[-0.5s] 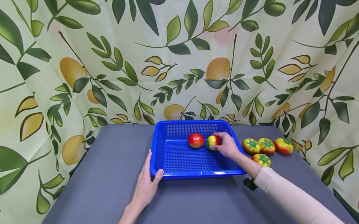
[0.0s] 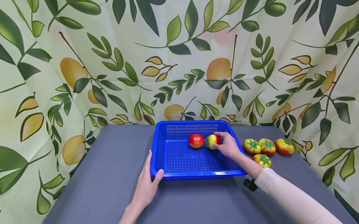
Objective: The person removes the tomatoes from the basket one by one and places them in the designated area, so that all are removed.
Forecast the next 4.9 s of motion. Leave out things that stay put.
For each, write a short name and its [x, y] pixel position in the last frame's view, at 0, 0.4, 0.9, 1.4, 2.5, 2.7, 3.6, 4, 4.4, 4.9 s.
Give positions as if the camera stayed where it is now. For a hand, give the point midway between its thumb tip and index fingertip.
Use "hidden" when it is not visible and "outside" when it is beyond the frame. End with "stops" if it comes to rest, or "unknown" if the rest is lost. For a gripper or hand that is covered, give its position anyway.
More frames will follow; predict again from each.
red and yellow tomato: [214, 142] [213, 141] [212, 139] [218, 135] [274, 154] [280, 154] [287, 163] [283, 164] [282, 164] [280, 163]
right hand: [216, 140] [216, 139] [216, 137] [224, 134] [285, 153] [292, 155] [298, 164] [291, 161] [292, 165] [291, 166]

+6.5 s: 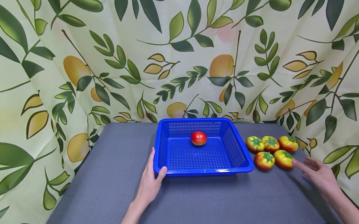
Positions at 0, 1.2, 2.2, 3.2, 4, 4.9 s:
red and yellow tomato: [199, 138] [199, 138] [199, 138] [196, 141] [194, 144] [195, 146]
right hand: [308, 160] [218, 144] [202, 137] [198, 143] [196, 146] [195, 148]

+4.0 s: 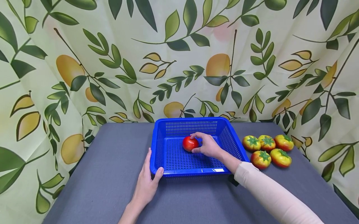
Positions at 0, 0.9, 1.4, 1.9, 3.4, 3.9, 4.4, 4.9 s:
red and yellow tomato: [191, 144] [191, 146] [197, 141] [210, 142] [223, 144] [234, 139] [264, 142] [281, 147]
right hand: [193, 146] [192, 147] [198, 142] [211, 141] [224, 143] [237, 137] [266, 139] [284, 142]

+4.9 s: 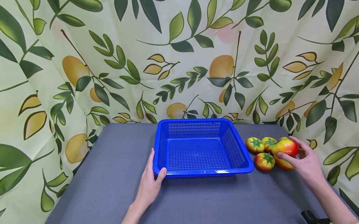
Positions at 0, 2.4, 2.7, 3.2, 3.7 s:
red and yellow tomato: [285, 149] [304, 163] stops
right hand: [288, 144] [316, 160] stops

